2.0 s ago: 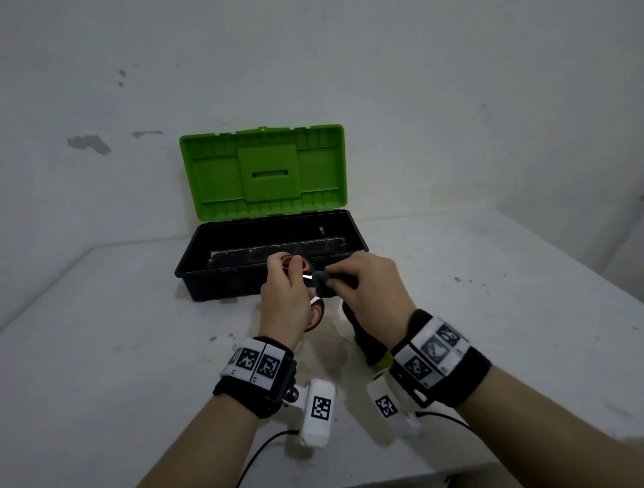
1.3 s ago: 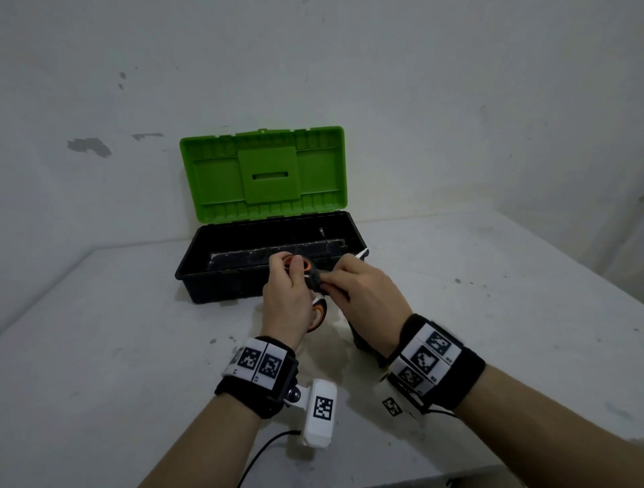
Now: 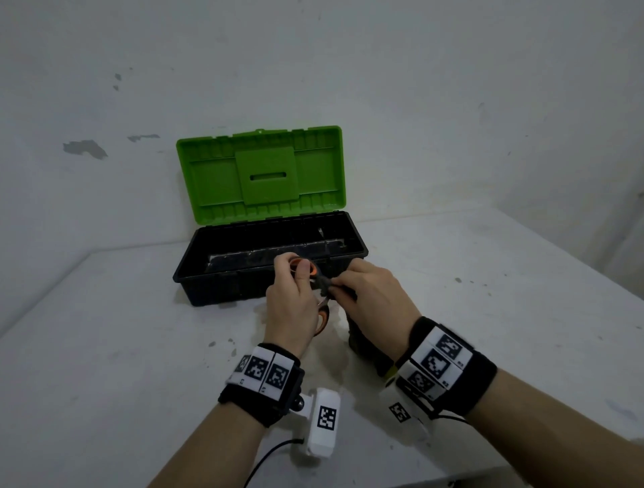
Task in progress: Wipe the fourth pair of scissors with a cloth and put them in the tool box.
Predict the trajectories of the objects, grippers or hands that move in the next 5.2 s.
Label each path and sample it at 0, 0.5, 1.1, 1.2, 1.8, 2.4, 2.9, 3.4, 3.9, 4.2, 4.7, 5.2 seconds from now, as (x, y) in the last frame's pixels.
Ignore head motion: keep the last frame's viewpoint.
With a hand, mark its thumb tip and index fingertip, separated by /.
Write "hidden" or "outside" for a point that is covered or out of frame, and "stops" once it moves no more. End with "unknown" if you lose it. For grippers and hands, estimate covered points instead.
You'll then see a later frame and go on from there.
orange and black handled scissors: (320, 288) (325, 290) (313, 273) (317, 279) (307, 277) (322, 277) (335, 277) (324, 284) (335, 275) (340, 277) (349, 285) (344, 287)
dark grey and yellow cloth: (362, 343) (367, 334) (365, 341) (362, 341) (371, 355) (370, 346) (380, 348) (402, 314) (373, 317) (373, 327) (376, 321) (380, 318)
left hand: (302, 258)/(304, 259) (296, 259)/(299, 260) (272, 248)/(280, 253) (289, 252)/(292, 254) (280, 264)/(285, 268) unknown
right hand: (331, 286)/(334, 290) (344, 276)/(340, 276) (337, 289)/(334, 284) (331, 290)/(326, 283) (335, 317)/(330, 312) (324, 302)/(324, 306) (343, 299)/(359, 323) (395, 250)/(396, 247) (369, 253)/(373, 259) (355, 267)/(357, 268) (361, 263)/(357, 271) (365, 270)/(360, 272)

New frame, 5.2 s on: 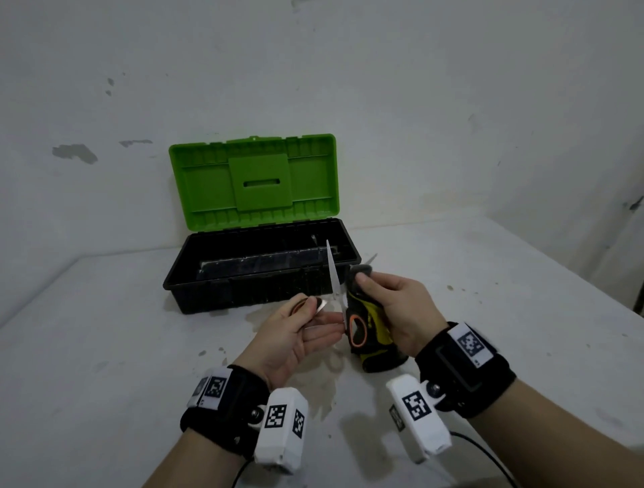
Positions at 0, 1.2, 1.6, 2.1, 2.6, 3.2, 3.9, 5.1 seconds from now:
orange and black handled scissors: (337, 296) (343, 297) (341, 292) (313, 293) (309, 300) (319, 302) (322, 314) (326, 297)
dark grey and yellow cloth: (372, 327) (373, 330) (378, 316) (359, 322) (376, 319) (361, 339) (383, 309) (366, 330)
left hand: (317, 298)/(319, 311) (322, 299)/(326, 312) (317, 291)/(324, 303) (285, 278)/(307, 290) (278, 273)/(295, 287) (301, 274)/(315, 295) (297, 281)/(307, 307) (294, 270)/(314, 285)
right hand: (358, 278)/(353, 280) (346, 286)/(346, 292) (378, 262)/(377, 268) (356, 283)/(355, 285) (371, 273)/(363, 274) (332, 303)/(330, 301) (388, 257)/(384, 258) (347, 281)/(349, 285)

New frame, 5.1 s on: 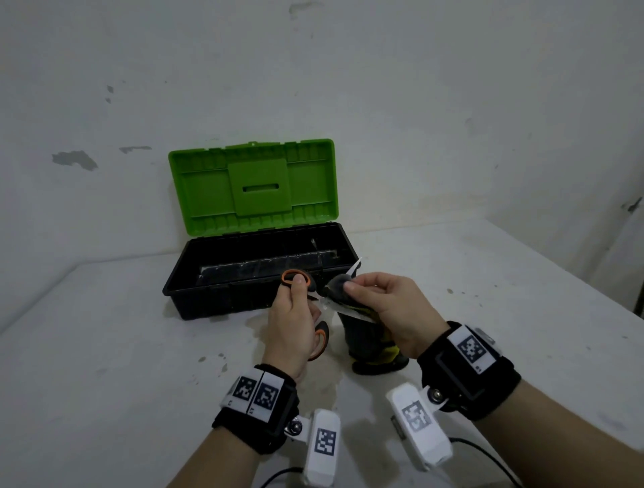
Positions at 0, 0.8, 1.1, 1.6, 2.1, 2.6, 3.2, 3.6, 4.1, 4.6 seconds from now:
orange and black handled scissors: (326, 302) (333, 312) (324, 309) (330, 305) (327, 308) (336, 311) (314, 304) (314, 301) (314, 306) (310, 296)
dark grey and yellow cloth: (366, 335) (367, 335) (383, 318) (362, 339) (379, 320) (365, 334) (399, 322) (357, 356) (358, 373) (357, 375)
left hand: (294, 275)/(314, 291) (306, 280)/(320, 300) (295, 280)/(310, 300) (315, 273)/(327, 295) (298, 277)/(313, 296) (310, 277)/(323, 299) (285, 277)/(305, 291) (296, 281)/(302, 305) (302, 283)/(310, 309) (282, 278)/(291, 302)
right hand: (347, 286)/(349, 290) (350, 290)/(345, 294) (380, 272)/(372, 274) (340, 305)/(341, 305) (373, 279)/(364, 280) (352, 287)/(348, 290) (401, 268)/(388, 258) (328, 292)/(320, 286) (322, 307)/(313, 312) (326, 321)/(316, 323)

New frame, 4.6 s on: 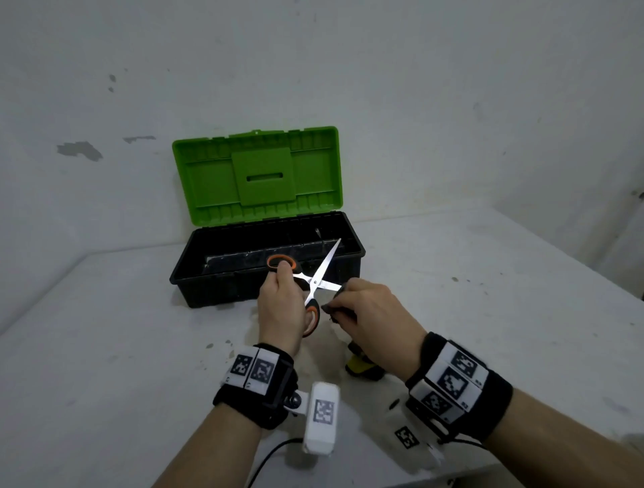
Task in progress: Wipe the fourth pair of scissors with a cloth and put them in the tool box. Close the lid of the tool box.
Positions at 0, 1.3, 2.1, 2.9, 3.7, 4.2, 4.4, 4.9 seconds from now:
orange and black handled scissors: (315, 283) (333, 271) (332, 251) (336, 248) (219, 242) hidden hidden hidden
dark grey and yellow cloth: (362, 360) (395, 308) stops
left hand: (287, 265)/(296, 289) (301, 261)/(315, 271) (310, 277)/(310, 273) (329, 276)/(323, 279) (177, 262)/(181, 262) (176, 273)/(182, 268) (176, 272)/(183, 267) (173, 260)/(177, 261)
right hand: (331, 307)/(321, 309) (342, 294)/(338, 303) (351, 264)/(349, 267) (330, 267)/(344, 276) (212, 247)/(244, 249) (202, 269)/(222, 263) (209, 276)/(220, 267) (260, 213)/(273, 219)

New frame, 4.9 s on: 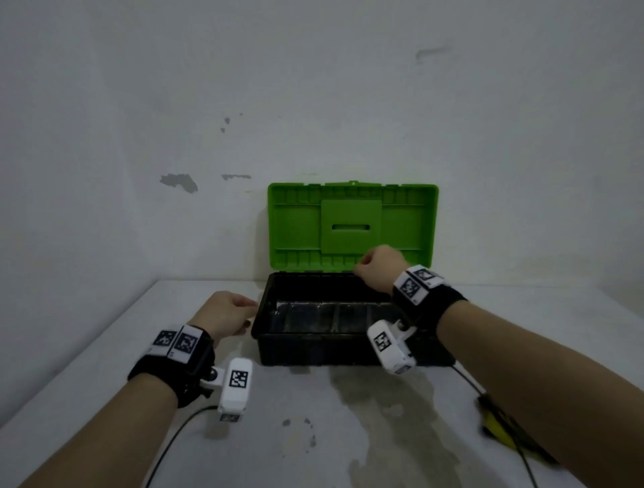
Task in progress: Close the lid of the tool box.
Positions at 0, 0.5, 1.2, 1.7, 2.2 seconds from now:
green tool box lid: (351, 226) (350, 227) (356, 252) (360, 295) (361, 296)
left hand: (254, 309)/(256, 309) (274, 191)/(265, 200) (253, 247)/(258, 254) (265, 307)/(256, 315) (253, 331)/(247, 327)
right hand: (353, 270)/(362, 277) (438, 203)/(446, 209) (455, 240)/(458, 257) (448, 314)/(455, 325) (459, 326)/(468, 317)

